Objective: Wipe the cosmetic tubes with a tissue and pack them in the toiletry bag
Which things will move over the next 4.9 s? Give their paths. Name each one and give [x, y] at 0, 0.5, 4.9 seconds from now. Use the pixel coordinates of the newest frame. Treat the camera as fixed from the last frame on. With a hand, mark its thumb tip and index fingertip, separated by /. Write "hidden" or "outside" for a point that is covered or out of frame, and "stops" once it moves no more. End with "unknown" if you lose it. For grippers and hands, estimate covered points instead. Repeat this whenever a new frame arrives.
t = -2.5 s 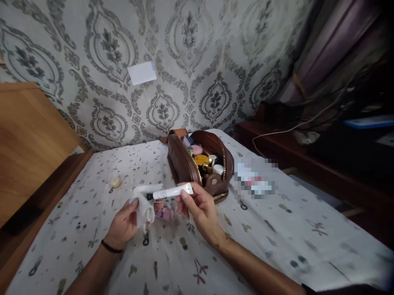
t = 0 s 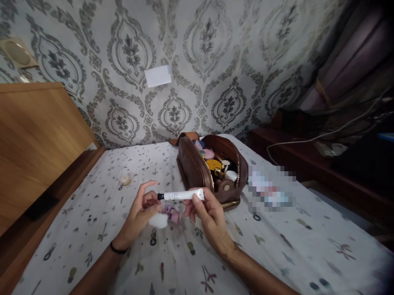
white tissue: [158, 220] [157, 224] [196, 217]
left hand: [160, 199]/[158, 187] [160, 198]/[158, 213] [205, 214]/[204, 213]
right hand: [192, 193]/[189, 198] [190, 195]/[188, 203] [233, 164]/[229, 171]

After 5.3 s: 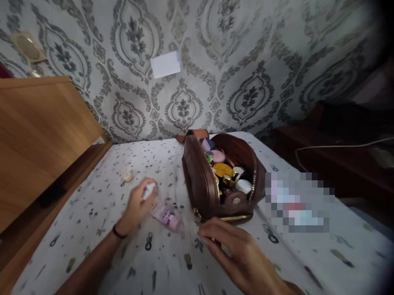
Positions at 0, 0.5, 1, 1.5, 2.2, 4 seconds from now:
white tissue: [148, 191] [128, 177] [144, 202] [140, 207] [168, 207] [144, 200]
pink and purple cosmetic tube: [165, 216] [161, 215] [165, 216] [160, 225] [175, 224] [162, 216]
left hand: [154, 185]/[155, 186] [132, 178]/[132, 173] [151, 202]/[154, 190] [147, 199]/[148, 196] [174, 217]/[186, 203] [138, 181]/[154, 183]
right hand: [206, 233]/[199, 242] [171, 232]/[164, 214] [171, 222]/[168, 212] [173, 226]/[169, 222] [179, 224]/[168, 216] [158, 247]/[170, 231]

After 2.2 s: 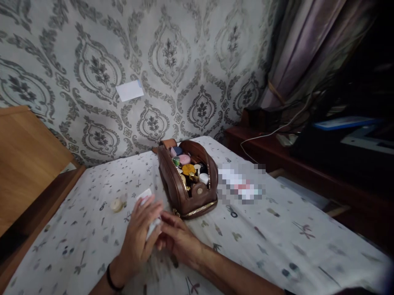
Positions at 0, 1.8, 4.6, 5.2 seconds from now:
white tissue: [148, 213] [125, 213] hidden hidden
pink and purple cosmetic tube: [155, 225] [144, 224] [185, 153] [191, 156]
small round cream-colored jar: [117, 204] [117, 204] [117, 204] [135, 212]
left hand: [155, 221]/[162, 205] [117, 196]/[133, 196] unknown
right hand: [156, 222]/[149, 221] [142, 251]/[154, 237] [192, 152]/[191, 152] [143, 237]/[143, 244]

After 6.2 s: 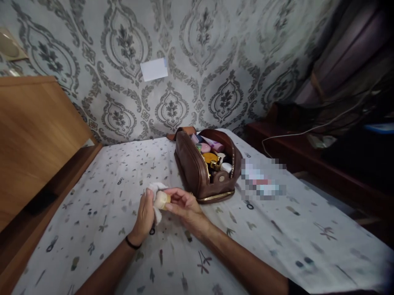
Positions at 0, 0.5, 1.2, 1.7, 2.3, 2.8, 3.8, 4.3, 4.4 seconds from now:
white tissue: [155, 199] [158, 198] [154, 199] [149, 194] [153, 202] [168, 221] [173, 224] stops
small round cream-colored jar: [162, 200] [167, 194] [162, 207] [160, 205] [166, 203] [178, 192] [208, 147] stops
left hand: [148, 187]/[158, 191] [158, 195]/[166, 192] [159, 195]/[163, 201] [154, 192]/[158, 192] [149, 197]/[156, 205] [165, 205]/[168, 206] [178, 210]/[179, 220] [177, 209]/[181, 216] [177, 209]/[180, 215]
right hand: [165, 205]/[165, 194] [167, 199]/[164, 187] [165, 204]/[163, 205] [169, 201]/[161, 197] [161, 215]/[164, 200] [168, 202]/[177, 188] [206, 149]/[209, 146] stops

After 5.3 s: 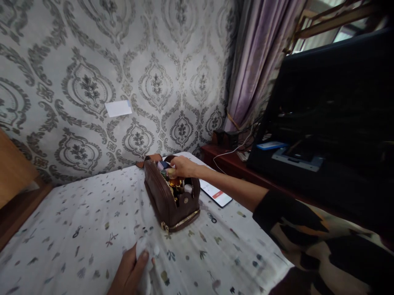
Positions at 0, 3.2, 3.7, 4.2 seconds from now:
left hand: [146, 249]/[148, 253] [151, 151]/[153, 153] [150, 151]/[151, 152] unknown

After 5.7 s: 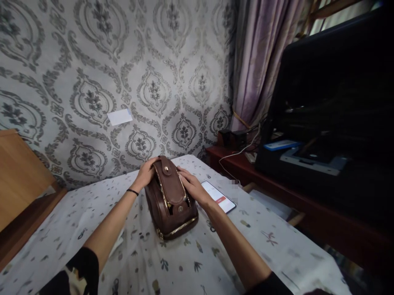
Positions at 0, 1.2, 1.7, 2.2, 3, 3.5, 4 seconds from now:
left hand: [157, 166]/[163, 159] [168, 195]/[161, 177] [167, 193]/[162, 178] [149, 161]/[150, 167] unknown
right hand: [177, 174]/[171, 174] [182, 182]/[182, 182] [177, 183]/[176, 172] [181, 188]/[178, 176] stops

